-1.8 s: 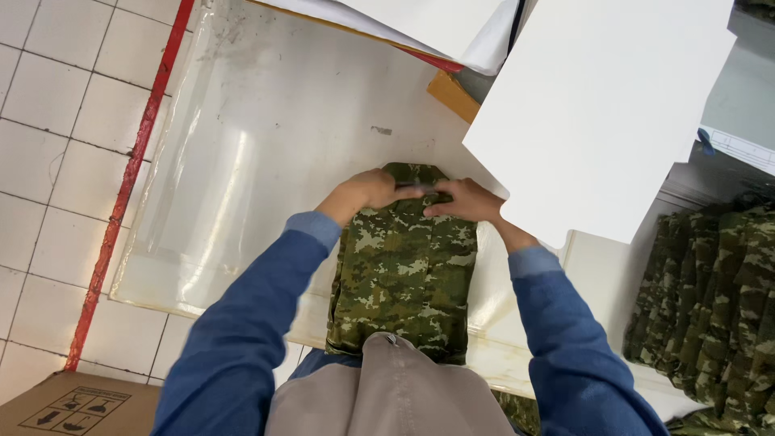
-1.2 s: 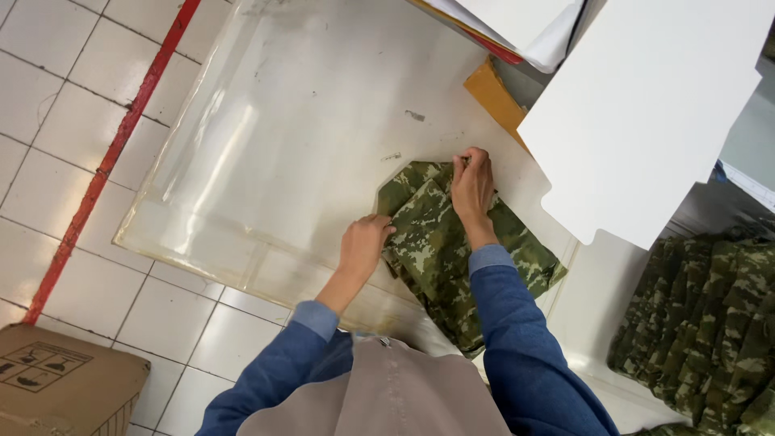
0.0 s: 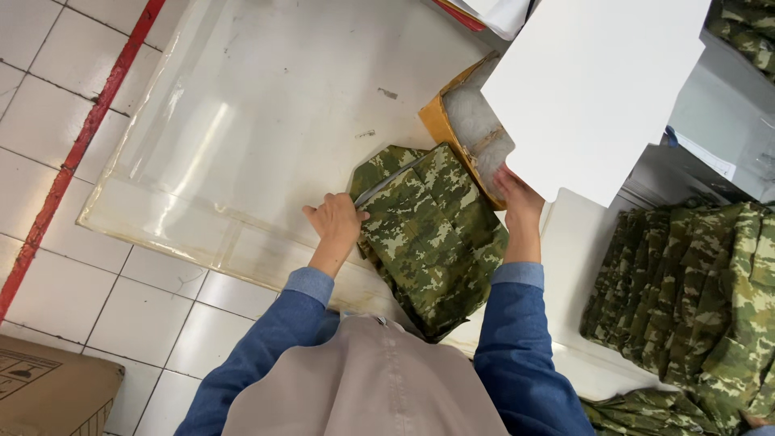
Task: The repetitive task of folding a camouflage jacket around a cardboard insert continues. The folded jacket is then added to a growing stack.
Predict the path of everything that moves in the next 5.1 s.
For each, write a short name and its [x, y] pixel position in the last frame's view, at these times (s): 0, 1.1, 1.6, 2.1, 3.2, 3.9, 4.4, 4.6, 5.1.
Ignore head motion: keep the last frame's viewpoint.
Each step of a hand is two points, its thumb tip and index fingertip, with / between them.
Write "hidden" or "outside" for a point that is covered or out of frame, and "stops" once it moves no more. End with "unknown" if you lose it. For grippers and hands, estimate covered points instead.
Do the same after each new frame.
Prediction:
left hand: [363, 210]/[355, 223] [352, 212]/[351, 211] [365, 224]/[350, 215] [355, 217]/[353, 219] [379, 213]/[373, 197] [418, 181]/[406, 170] [404, 178]/[396, 183] [387, 186]/[392, 185] [397, 178]/[396, 176]
right hand: [502, 177]/[506, 170] [376, 212]/[377, 208] [377, 213]/[375, 205] [359, 205]/[354, 199] [512, 176]/[517, 171] [433, 197]/[439, 188] [415, 172]/[418, 165] [408, 170]/[410, 165] [434, 190]/[433, 180]

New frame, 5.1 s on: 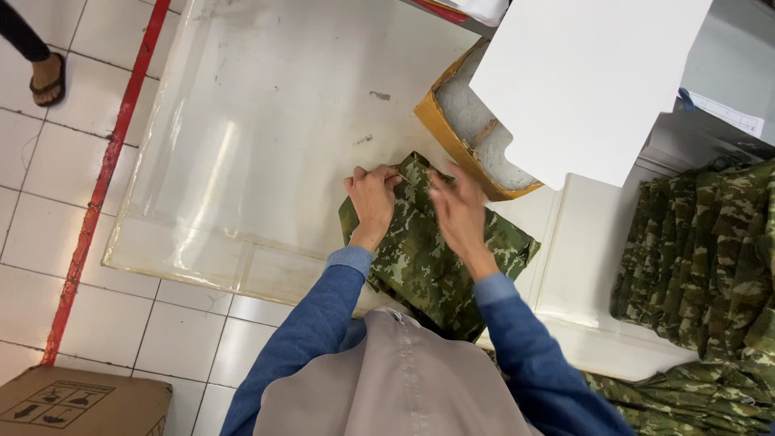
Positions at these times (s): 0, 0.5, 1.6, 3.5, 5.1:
folded camouflage jacket: [434, 246] [470, 262] [736, 434] outside hidden
orange box of clear clips: [470, 127] [470, 127] [470, 127] [510, 116] hidden
left hand: [395, 184]/[394, 182] [413, 187]/[407, 177] [712, 408]/[699, 358] [531, 207]/[543, 164] outside
right hand: [431, 195]/[430, 184] [514, 330]/[530, 324] outside outside outside

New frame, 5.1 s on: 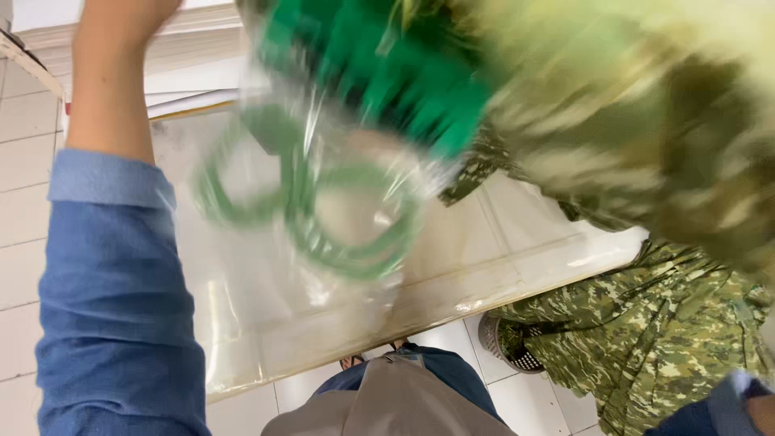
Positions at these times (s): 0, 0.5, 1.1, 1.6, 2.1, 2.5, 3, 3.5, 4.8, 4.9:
camouflage jacket: [593, 103] [380, 236] [353, 243] [368, 244] [374, 244] [389, 249] [388, 249] [381, 241] [377, 248] [377, 248]
white cardboard insert: [401, 38] [401, 38] [401, 38] [401, 38] [401, 38] [401, 38] [401, 38] [401, 38] [396, 16] [395, 9]
left hand: [153, 5]/outside [226, 321]/[207, 334] [221, 347]/[226, 354] [265, 292]/[224, 292] [268, 242]/[237, 235] [309, 201]/[299, 213] [255, 130]/[229, 117] [299, 211]/[292, 199] [305, 227]/[272, 206] [310, 230]/[278, 206]
right hand: [674, 367]/[681, 330] [452, 324]/[454, 318] [531, 286]/[539, 291] [451, 246]/[466, 232] [478, 196]/[492, 182] [483, 190]/[497, 175] [482, 186]/[494, 172] [453, 184]/[465, 166] [403, 87]/[403, 64] [405, 81]/[404, 64]

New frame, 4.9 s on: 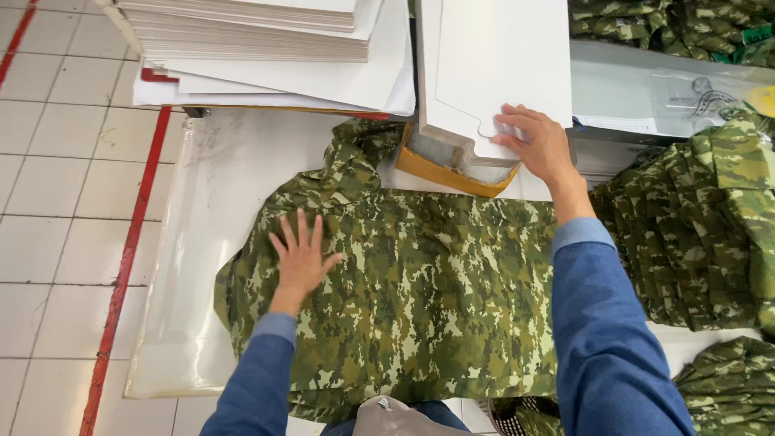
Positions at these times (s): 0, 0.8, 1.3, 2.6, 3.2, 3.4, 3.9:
camouflage jacket: [406, 291] [406, 291] [409, 291] [412, 288] [417, 278] [407, 283] [410, 282]
white cardboard insert: [503, 63] [445, 328] [385, 321] [310, 303] [307, 303] [308, 298] [305, 281]
left hand: [346, 260]/[322, 225] [290, 368]/[284, 353] [209, 331]/[204, 319] [240, 350]/[209, 366] [323, 424]/[318, 428] [319, 410]/outside [308, 317]/[300, 310]
right hand: [493, 144]/[496, 126] [460, 350]/[506, 341] [439, 355]/[453, 342] [364, 341]/[365, 321] [360, 346]/[364, 321] [362, 343]/[361, 339] [368, 344]/[369, 337]

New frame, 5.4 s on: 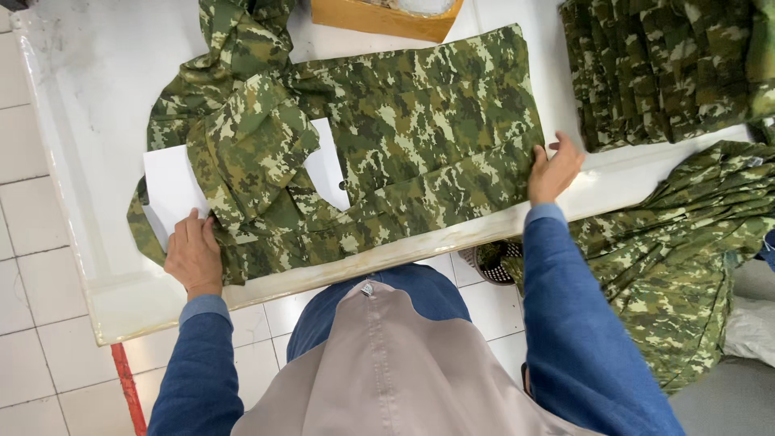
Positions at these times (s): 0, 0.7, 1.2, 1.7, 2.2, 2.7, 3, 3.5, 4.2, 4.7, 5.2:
camouflage jacket: [357, 163] [338, 167] [332, 167] [324, 182] [331, 184] [333, 183] [343, 170] [353, 162] [354, 168] [353, 182] [353, 187]
white cardboard insert: [182, 182] [182, 182] [182, 182] [182, 182] [182, 182] [182, 182] [182, 182] [192, 169] [201, 157] [250, 167] [221, 169]
left hand: [211, 221]/[203, 231] [200, 232]/[197, 239] [208, 236]/[208, 232] [204, 247]/[222, 216] [208, 244]/[223, 216] [208, 242]/[218, 211] [199, 245]/[213, 209] [258, 296]/[237, 289] [294, 208]/[314, 196] [301, 232]/[306, 213] [308, 248]/[305, 235]
right hand: [537, 153]/[556, 140] [283, 207]/[255, 206] [269, 191]/[247, 179] [449, 48]/[418, 47] [411, 84]/[421, 60] [482, 134]/[490, 122] [417, 194]/[413, 182] [310, 241]/[304, 226] [310, 227]/[309, 224] [312, 234]/[315, 200] [306, 258]/[321, 252]

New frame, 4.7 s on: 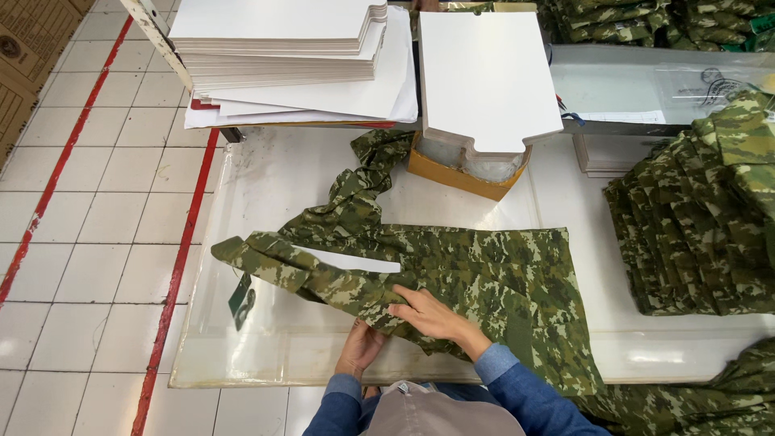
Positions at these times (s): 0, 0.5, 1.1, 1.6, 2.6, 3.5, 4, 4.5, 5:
camouflage jacket: [424, 285] [422, 289] [419, 290] [417, 284] [410, 275] [405, 303] [400, 292] [400, 302] [399, 302]
white cardboard insert: [345, 260] [322, 259] [261, 290] stops
left hand: [370, 320]/[377, 305] [372, 335]/[372, 324] [305, 364]/[279, 330] [279, 343]/[281, 333] [306, 298]/[294, 270] [290, 297]/[309, 261] [297, 296]/[299, 285] [295, 292]/[305, 279] [294, 296]/[305, 280]
right hand: [391, 312]/[395, 290] [380, 332]/[391, 331] [391, 384]/[378, 349] [513, 339]/[517, 317] [391, 181]/[390, 191] [363, 367]/[390, 366] [398, 255]/[396, 241] [525, 263]/[513, 247] [515, 283]/[512, 266]

